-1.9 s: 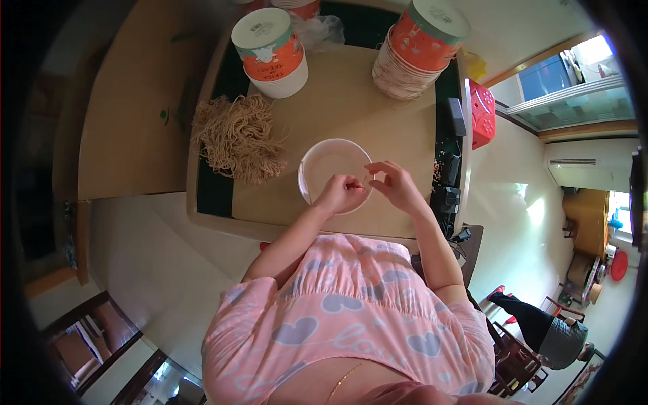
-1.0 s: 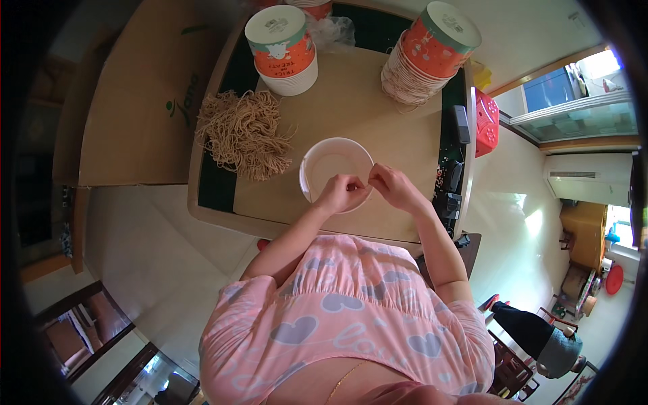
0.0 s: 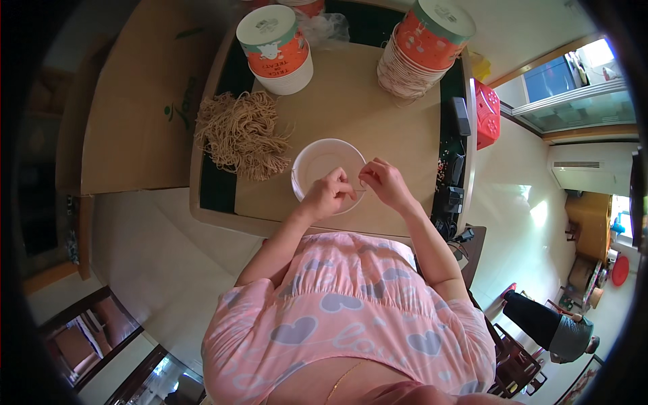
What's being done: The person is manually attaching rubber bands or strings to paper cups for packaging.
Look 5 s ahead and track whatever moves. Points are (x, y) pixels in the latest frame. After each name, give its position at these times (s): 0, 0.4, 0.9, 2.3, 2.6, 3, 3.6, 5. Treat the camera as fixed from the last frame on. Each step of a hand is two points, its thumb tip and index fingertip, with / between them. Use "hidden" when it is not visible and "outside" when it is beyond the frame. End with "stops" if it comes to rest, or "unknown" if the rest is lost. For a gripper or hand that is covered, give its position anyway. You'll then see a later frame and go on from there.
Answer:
tan twine string: (359, 189) (360, 179) (355, 176) (353, 174) (351, 177) (350, 178) (353, 176) (338, 181)
left hand: (345, 196)/(354, 195) (354, 186)/(362, 183) (356, 181)/(352, 180) (349, 174)/(351, 178) (349, 177)/(349, 178) (347, 177)/(348, 177) (348, 177)/(350, 174) (330, 180)/(332, 179)
right hand: (365, 177)/(365, 176) (365, 174)/(367, 173) (359, 178)/(361, 177) (360, 184)/(356, 175) (358, 180)/(356, 174) (354, 180)/(356, 181) (354, 181)/(357, 180) (347, 185)/(347, 178)

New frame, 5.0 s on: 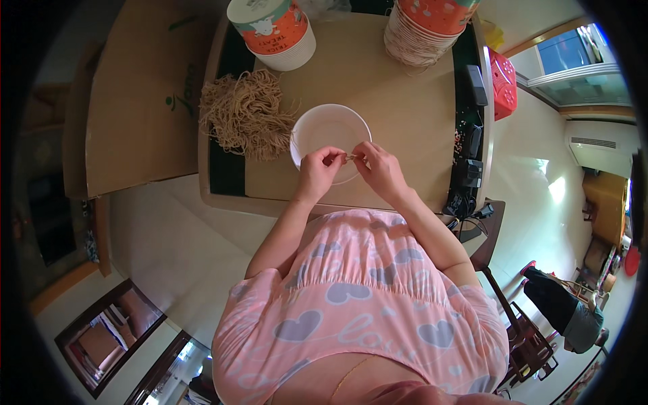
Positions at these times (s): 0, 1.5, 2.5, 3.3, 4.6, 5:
orange and green paper cup: (331, 143) (332, 150) (333, 159) (331, 157) (351, 171) (361, 177)
tan twine string: (349, 156) (349, 158) (352, 161) (356, 161) (369, 172) (353, 147)
left hand: (341, 155)/(343, 154) (344, 156)/(346, 156) (347, 156)/(346, 156) (353, 163)/(351, 158) (356, 190)/(358, 191) (320, 151)/(319, 150)
right hand: (358, 160)/(358, 153) (358, 164)/(356, 159) (359, 165)/(359, 162) (363, 166)/(364, 161) (387, 155)/(389, 151) (391, 147)/(389, 139)

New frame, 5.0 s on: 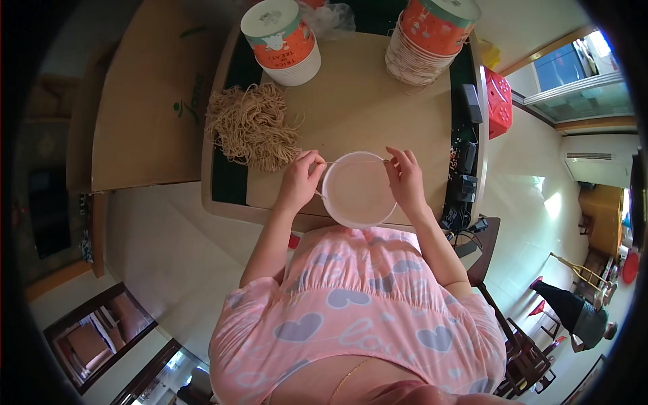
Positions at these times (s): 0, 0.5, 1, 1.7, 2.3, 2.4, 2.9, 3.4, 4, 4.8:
orange and green paper cup: (359, 189) (363, 205) (427, 18) (445, 3) (440, 12) (439, 11) (435, 22) stops
orange and green paper cup: (277, 33) (277, 33) (277, 33) (277, 33) (277, 33) (278, 30) (278, 31) (278, 13) (338, 134) (347, 162)
orange and green paper cup: hidden hidden hidden hidden hidden hidden hidden hidden (377, 139) (366, 158)
tan twine string: (352, 161) (399, 111) (469, 39) hidden hidden hidden hidden hidden hidden hidden
left hand: (322, 164)/(320, 163) (333, 186)/(335, 188) outside outside (343, 15)/(344, 2) (311, 22)/(308, 9) (284, 30)/(282, 25) (285, 12)/(280, 4) (295, 137)/(294, 130) (296, 158)/(297, 157)
right hand: (389, 161)/(387, 154) (386, 189)/(381, 192) (475, 43)/(472, 13) (418, 40)/(412, 24) (454, 22)/(451, 14) (456, 24)/(453, 14) (429, 74)/(426, 65) (399, 96)/(396, 88) (412, 116)/(416, 116) (404, 145)/(407, 139)

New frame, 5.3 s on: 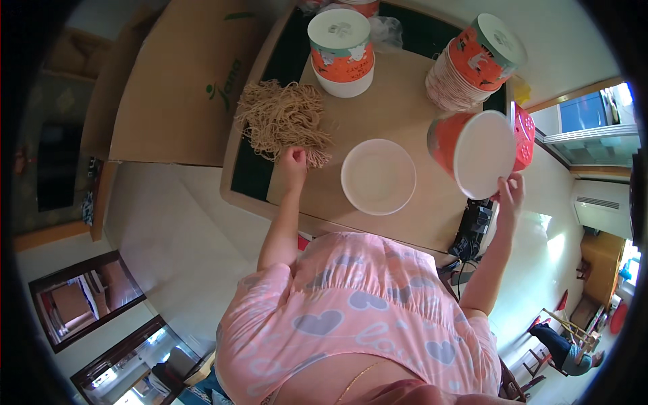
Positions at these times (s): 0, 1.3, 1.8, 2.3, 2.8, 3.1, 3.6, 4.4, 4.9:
orange and green paper cup: (378, 177) (378, 177) (381, 177) (361, 174) (357, 173) (359, 171) (361, 170) (363, 173) (363, 175)
orange and green paper cup: (474, 153) (450, 166) stops
tan twine string: hidden (373, 236) (382, 228) (381, 184) (412, 218) (416, 218) (415, 217) (388, 182) (386, 227)
left hand: (305, 151)/(304, 150) (370, 235)/(375, 229) (364, 212)/(369, 202) (361, 186)/(363, 179) (360, 188)/(360, 182) (363, 184)/(364, 179) (370, 181)/(370, 175) (384, 186)/(386, 179) (383, 179)/(379, 181)
right hand: (501, 177)/(504, 176) (365, 261)/(368, 225) (393, 214)/(393, 215) (383, 183)/(385, 179) (381, 187)/(381, 184) (379, 195)/(383, 191) (381, 195)/(385, 191) (391, 181)/(391, 183) (389, 182)/(388, 183)

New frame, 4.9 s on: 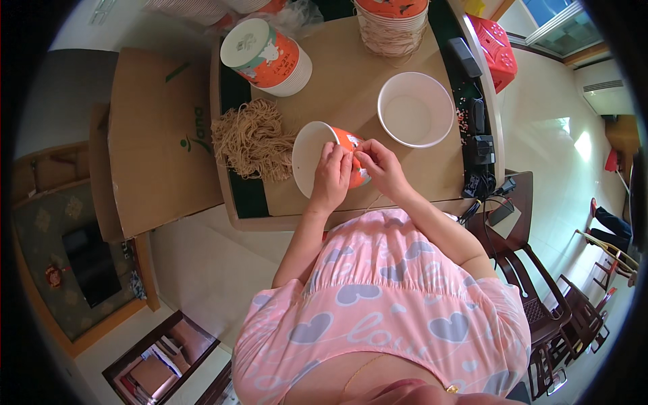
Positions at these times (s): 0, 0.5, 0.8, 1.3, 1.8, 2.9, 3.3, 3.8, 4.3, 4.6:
orange and green paper cup: (329, 159) (328, 157) (328, 156) (328, 156) (327, 156) (324, 147) stops
left hand: (348, 154)/(347, 157) (347, 160)/(344, 157) (347, 156)/(344, 159) (347, 160)/(345, 159) (346, 165)/(344, 159) (350, 163)/(352, 151) (351, 160)/(354, 142) (352, 161)/(352, 157) stops

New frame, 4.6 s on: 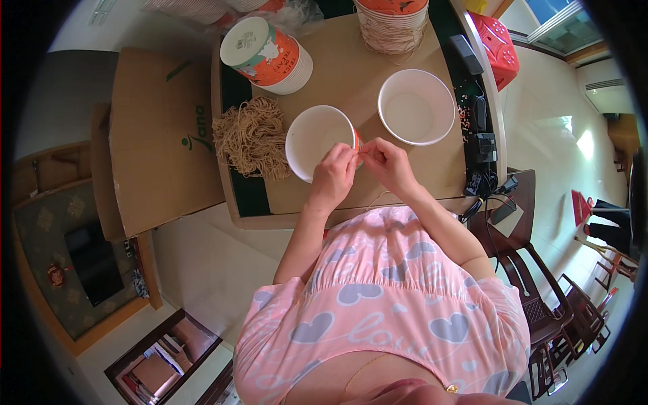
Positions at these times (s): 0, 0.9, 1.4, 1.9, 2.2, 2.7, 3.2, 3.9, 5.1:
orange and green paper cup: (322, 144) (324, 143) (324, 143) (325, 151) (329, 151) (333, 155) (340, 169) (341, 156) (328, 148)
tan twine string: (377, 192) (374, 197) (374, 197) (375, 195) (378, 194) (380, 193) (367, 201) (361, 196) (352, 193)
left hand: (354, 159)/(355, 153) (345, 156)/(345, 142) (347, 154)/(346, 140) (352, 151)/(355, 145) (361, 153)/(361, 151) (363, 152)/(364, 153) (358, 151)/(363, 151) (363, 160)/(360, 158) (351, 144)/(358, 150)
right hand: (366, 157)/(366, 152) (355, 152)/(358, 147) (355, 150)/(358, 146) (361, 151)/(363, 146) (371, 153)/(371, 150) (374, 150)/(373, 151) (352, 180)/(348, 173) (365, 153)/(366, 150) (363, 150)/(359, 145)

